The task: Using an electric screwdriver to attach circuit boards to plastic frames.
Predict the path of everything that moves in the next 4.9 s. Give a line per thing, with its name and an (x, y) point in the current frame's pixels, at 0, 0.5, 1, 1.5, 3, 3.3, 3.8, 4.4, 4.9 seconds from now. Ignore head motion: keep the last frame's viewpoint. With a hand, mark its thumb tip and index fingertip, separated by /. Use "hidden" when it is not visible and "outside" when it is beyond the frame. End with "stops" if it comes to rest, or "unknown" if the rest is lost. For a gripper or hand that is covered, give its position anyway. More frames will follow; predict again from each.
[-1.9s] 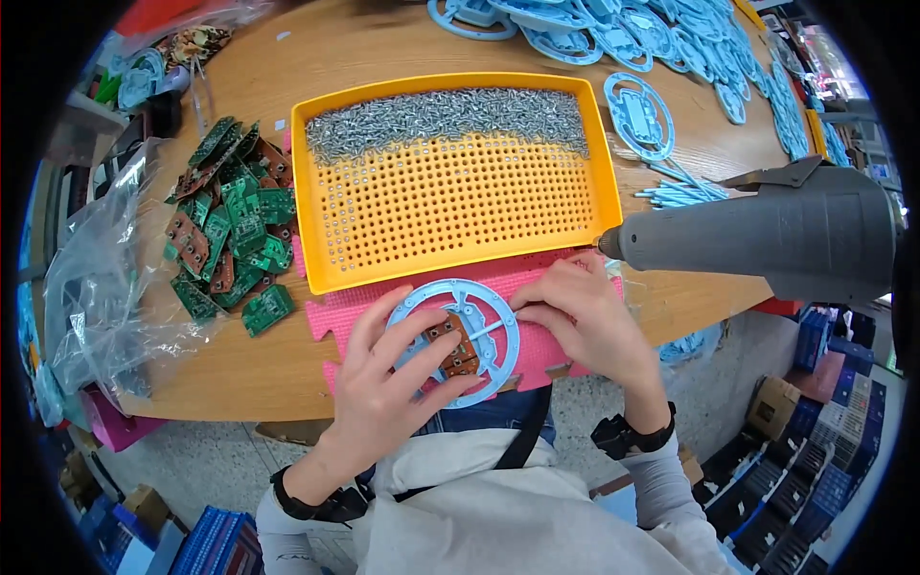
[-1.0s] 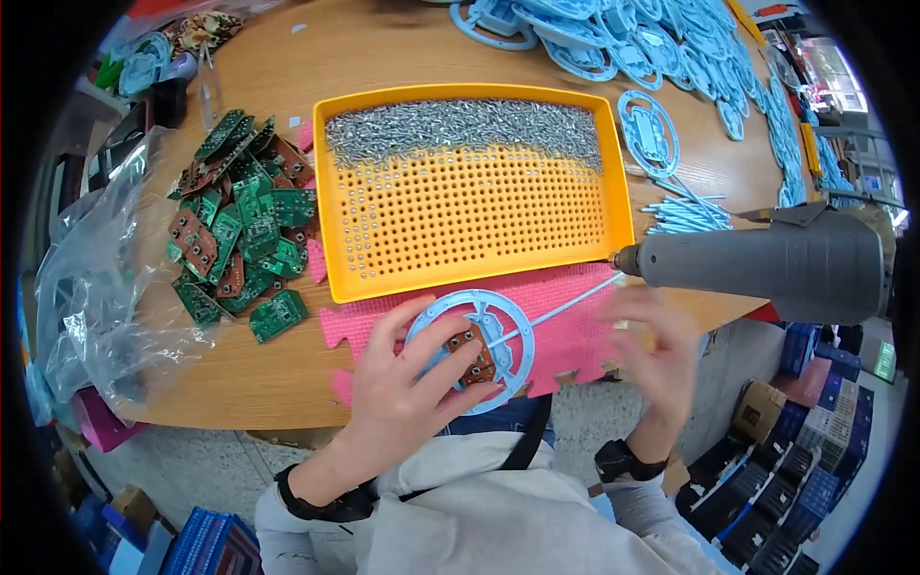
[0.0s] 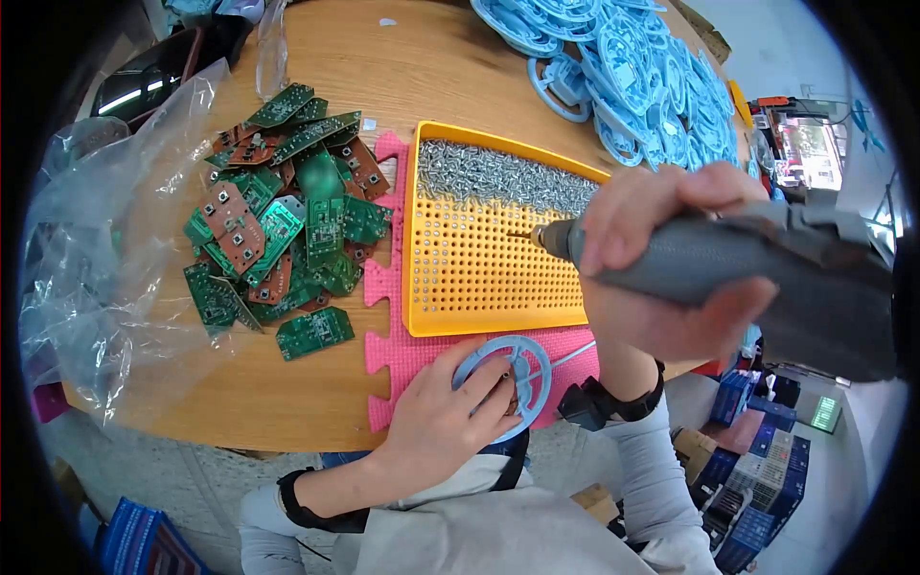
grey electric screwdriver: (726, 273) (706, 226) (710, 224) (707, 450) (698, 285) (681, 229) (684, 238) (676, 502) (620, 519)
left hand: (506, 421)/(506, 383) (502, 424)/(504, 387) (501, 423)/(504, 387) (502, 414)/(506, 383) (500, 416)/(502, 386) (505, 422)/(508, 385) (504, 422)/(502, 388) (469, 441)/(484, 414) (464, 440)/(489, 413)
right hand: (785, 311)/(694, 175) (710, 229)/(621, 136) (683, 218)/(603, 141) (720, 524)/(712, 421) (767, 318)/(645, 147) (700, 251)/(570, 115) (667, 245)/(563, 127) (654, 559)/(644, 487) (585, 527)/(588, 503)

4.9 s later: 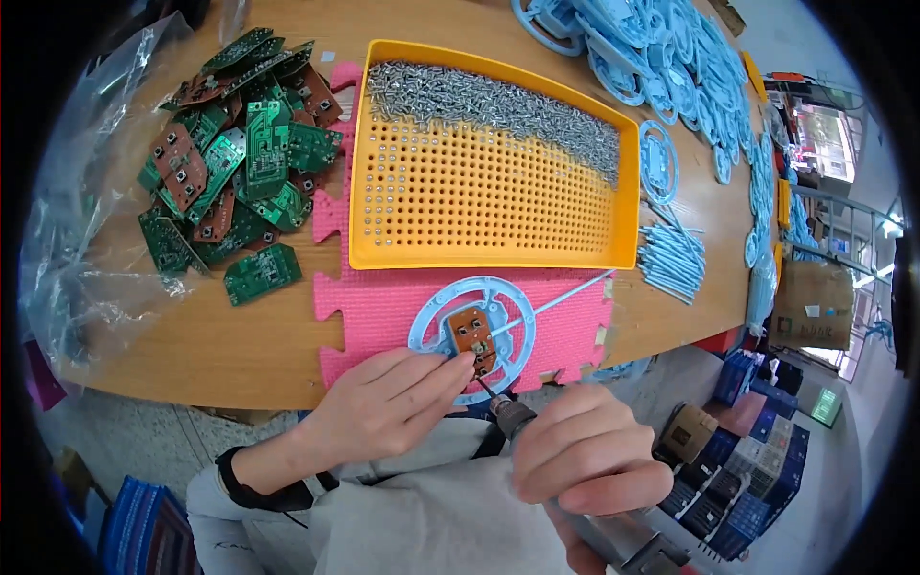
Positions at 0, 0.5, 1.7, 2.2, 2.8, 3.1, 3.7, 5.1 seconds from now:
grey electric screwdriver: (604, 515) (640, 492) (639, 74) (746, 368) (659, 487) (643, 492) (726, 249) (689, 427)
left hand: (437, 403)/(463, 372) (445, 400)/(460, 370) (448, 396)/(467, 370) (445, 401)/(456, 370) stops
right hand: (559, 521)/(564, 491) (596, 556)/(572, 482) (578, 64)/(443, 6) (802, 492)/(785, 330) (623, 555)/(627, 458) (593, 562)/(602, 468) (834, 396)/(680, 67) (674, 529)/(658, 385)

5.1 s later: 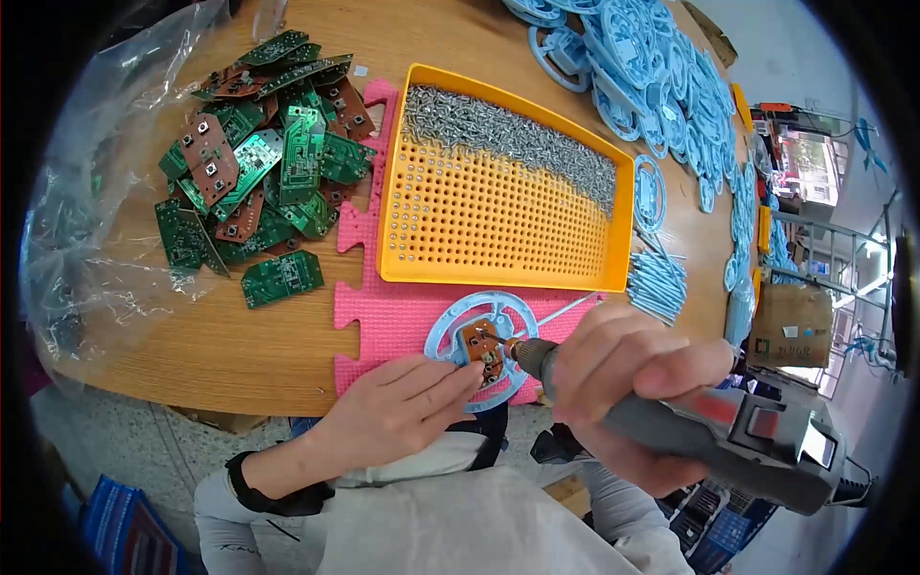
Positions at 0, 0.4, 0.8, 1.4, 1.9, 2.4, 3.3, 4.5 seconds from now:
grey electric screwdriver: (683, 420) (680, 430) (686, 416) (733, 348) (748, 313) stops
light blue round plastic frame: (482, 349) (480, 350) (478, 349) (454, 361) (444, 357) (439, 362) (461, 396) hidden
light blue steering-wheel-shaped cover: hidden hidden hidden hidden hidden hidden (495, 407) (473, 369)
brown circuit board: (483, 351) (482, 351) (480, 350) (451, 363) (439, 357) (436, 364) hidden hidden
left hand: (449, 414)/(467, 382) (448, 415)/(466, 382) (449, 418)/(466, 383) (426, 419)/(445, 393) (416, 410)/(439, 384) (418, 407)/(435, 390) (442, 424)/(426, 353) (416, 392)/(419, 334)
right hand: (679, 502)/(661, 380) (631, 516)/(632, 379) (594, 496)/(579, 384) (645, 350)/(651, 288) (663, 196)/(668, 174) (648, 139)/(653, 124) (498, 422)/(537, 369) (485, 405)/(460, 363)

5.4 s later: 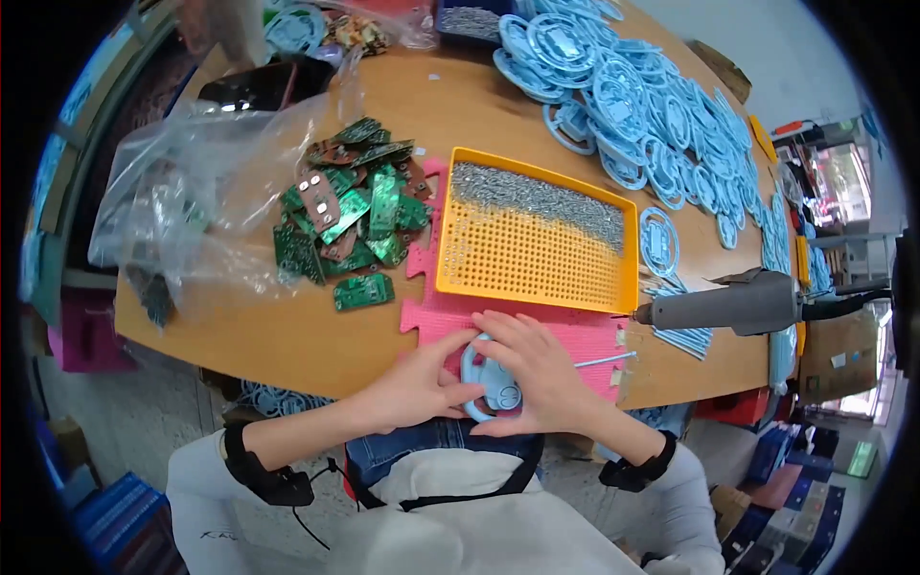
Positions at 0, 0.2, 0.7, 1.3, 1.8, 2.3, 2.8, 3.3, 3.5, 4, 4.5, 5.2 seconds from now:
grey electric screwdriver: (726, 305) (726, 305) (726, 305) (726, 305) (726, 305) (741, 331) (634, 217) (598, 205) (595, 204) (599, 211) (675, 364) (664, 375)
light blue round plastic frame: hidden hidden hidden (523, 392) (507, 367) (511, 366) (517, 363) (517, 362) (518, 364) (518, 364) stops
light blue steering-wheel-shaped cover: (497, 378) (491, 380) (486, 384) (522, 400) hidden hidden hidden hidden hidden hidden hidden hidden
thin light blue plastic rod: (592, 362) (592, 362) (592, 362) (616, 351) (588, 351) stops
left hand: (482, 390)/(478, 337) (480, 394)/(480, 353) (481, 393)/(481, 359) (468, 398)/(524, 382) (474, 415)/(516, 403) (494, 412)/(531, 386) (497, 417)/(536, 383) stops
right hand: (481, 425)/(477, 338) (475, 424)/(470, 334) (471, 425)/(466, 337) (557, 389)/(556, 355) (641, 372)/(675, 343) (738, 333)/(709, 287) (671, 251)/(595, 170) (623, 247)/(557, 163) (608, 258)/(546, 165) (616, 265)/(546, 153) (670, 448)/(643, 324) (652, 457)/(634, 330)

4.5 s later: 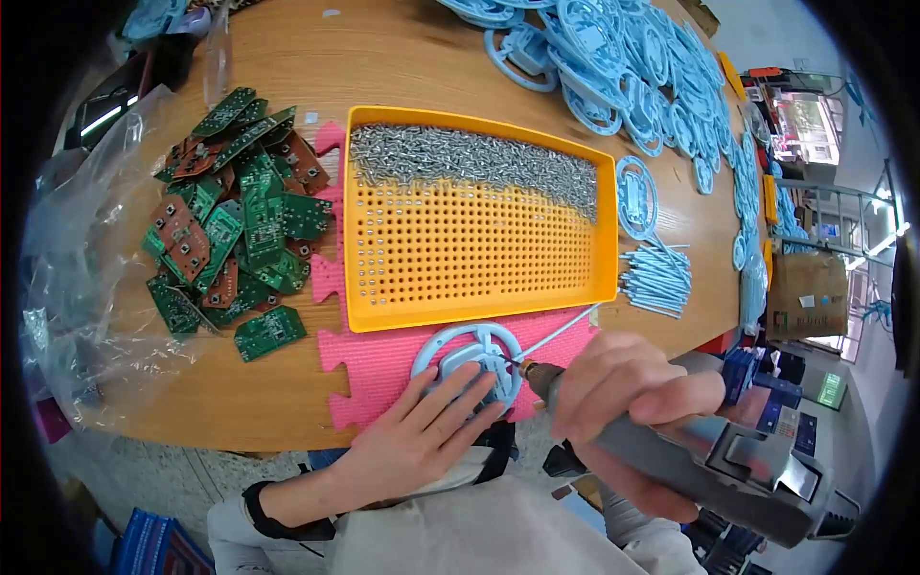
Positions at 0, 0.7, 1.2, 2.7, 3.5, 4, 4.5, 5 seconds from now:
grey electric screwdriver: (683, 453) (666, 466) (645, 471) (540, 362) (628, 457) (594, 478) (623, 439) (631, 430)
right hand: (661, 546)/(649, 406) (640, 551)/(636, 414) (559, 470)/(567, 435) (572, 539)/(403, 214) (625, 570)/(585, 412) outside/(513, 422) (605, 543)/(516, 401) (646, 549)/(631, 405)

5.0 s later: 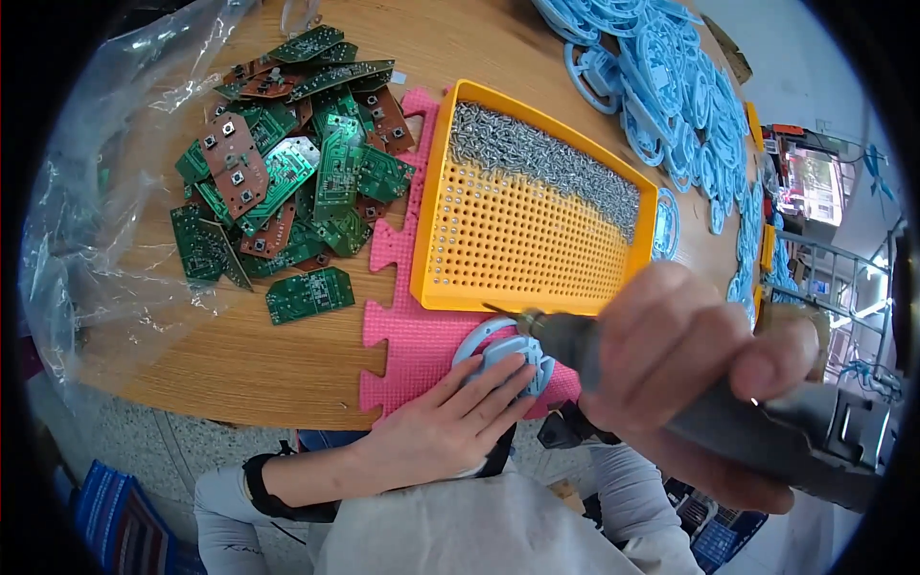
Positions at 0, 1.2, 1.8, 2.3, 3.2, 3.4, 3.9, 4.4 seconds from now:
grey electric screwdriver: (719, 410) (669, 510) (603, 522) (676, 502) (661, 407) (676, 403) (667, 524) (611, 530)
left hand: (480, 433)/(517, 396) (500, 458)/(526, 407) (505, 457)/(531, 403) (488, 464)/(505, 420) (495, 452)/(518, 406) (492, 453)/(512, 406) (482, 422)/(523, 397) (478, 420)/(521, 396)
right hand: (740, 494)/(745, 381) outside/(679, 538) (540, 495)/(558, 491) (667, 572)/(641, 508) (631, 558)/(574, 309) (667, 554)/(653, 344) (649, 542)/(659, 523) (557, 522)/(567, 508)

